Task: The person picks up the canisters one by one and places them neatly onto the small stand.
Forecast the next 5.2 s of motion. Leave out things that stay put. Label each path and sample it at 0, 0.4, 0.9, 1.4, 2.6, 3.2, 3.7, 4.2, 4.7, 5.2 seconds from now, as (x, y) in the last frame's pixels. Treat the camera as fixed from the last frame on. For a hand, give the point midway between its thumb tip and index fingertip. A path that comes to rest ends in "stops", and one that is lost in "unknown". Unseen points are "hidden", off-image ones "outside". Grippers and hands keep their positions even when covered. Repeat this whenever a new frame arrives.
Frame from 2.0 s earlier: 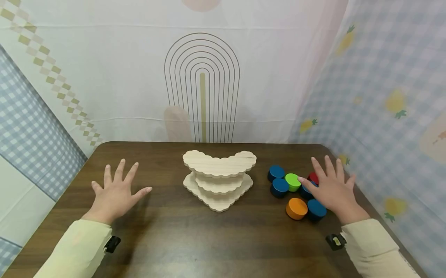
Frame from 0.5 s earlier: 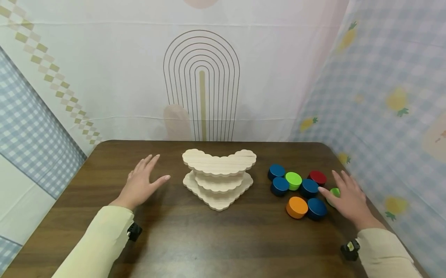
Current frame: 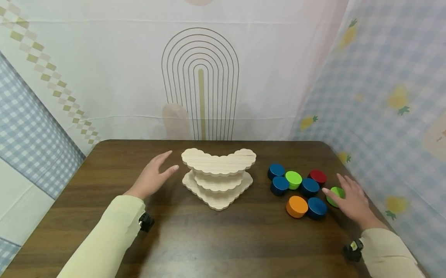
lime green canister: (335, 196) (335, 196) (335, 196) (337, 196) (339, 193) (328, 180) (312, 172) (291, 164) (267, 155) (242, 148)
left hand: (176, 158) (183, 155) (187, 155) stops
right hand: (333, 181) (336, 185) (337, 189) (337, 193) (340, 193) (329, 179) (312, 171) (291, 164) (266, 156) (242, 149)

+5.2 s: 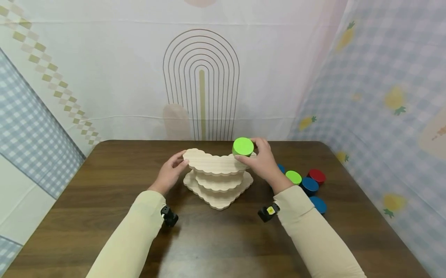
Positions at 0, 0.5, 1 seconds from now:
lime green canister: (243, 148) (224, 144) (208, 141)
right hand: (242, 149) (224, 146) (208, 142)

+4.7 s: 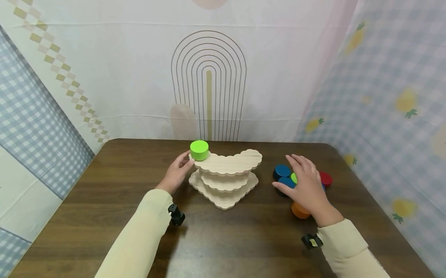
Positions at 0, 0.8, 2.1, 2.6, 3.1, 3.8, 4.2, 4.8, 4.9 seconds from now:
blue canister: (323, 210) (323, 210) (323, 210) (326, 208) (326, 207) (327, 198) (322, 191) (298, 181) (293, 180)
right hand: (282, 170) (314, 185) (320, 206) (320, 207) (322, 205) (320, 197) (314, 190) (290, 181) (286, 179)

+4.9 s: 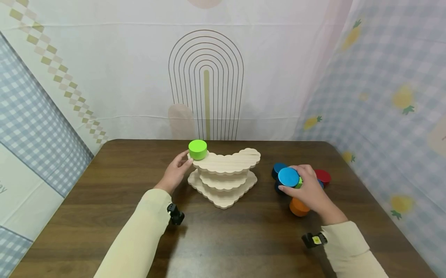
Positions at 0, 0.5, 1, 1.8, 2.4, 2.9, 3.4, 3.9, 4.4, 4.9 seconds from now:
blue canister: (289, 178) (270, 169) (253, 161) (232, 155) (219, 156) (213, 157) stops
right hand: (285, 177) (267, 168) (250, 162) (229, 157) (216, 158) (211, 159) (209, 160) (208, 158) (210, 158) (223, 161)

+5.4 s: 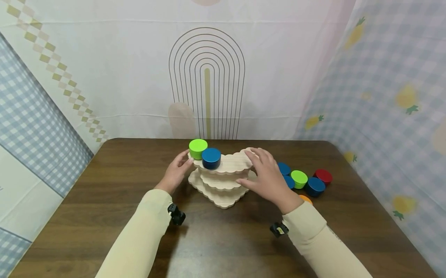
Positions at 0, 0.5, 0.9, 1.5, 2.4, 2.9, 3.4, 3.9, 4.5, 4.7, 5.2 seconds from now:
orange canister: (306, 200) (306, 200) (306, 200) (306, 200) (306, 200) (306, 200) (304, 205) (303, 205) (297, 197) (292, 192) (282, 182)
right hand: (243, 166) (263, 173) (275, 179) (288, 187) (299, 197) (300, 201) (299, 203) (298, 203) (291, 195) (286, 192) (276, 182)

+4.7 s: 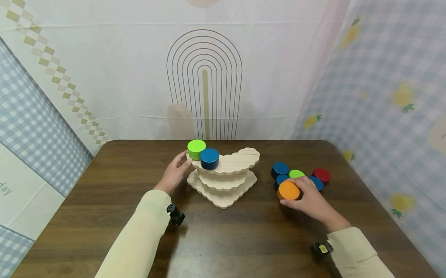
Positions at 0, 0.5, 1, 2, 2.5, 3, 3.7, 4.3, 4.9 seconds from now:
orange canister: (289, 192) (279, 182) (265, 174) (239, 162) (233, 160) (230, 159) stops
right hand: (284, 192) (274, 182) (260, 174) (235, 164) (230, 161) (227, 161) (226, 159) (234, 157) (258, 164)

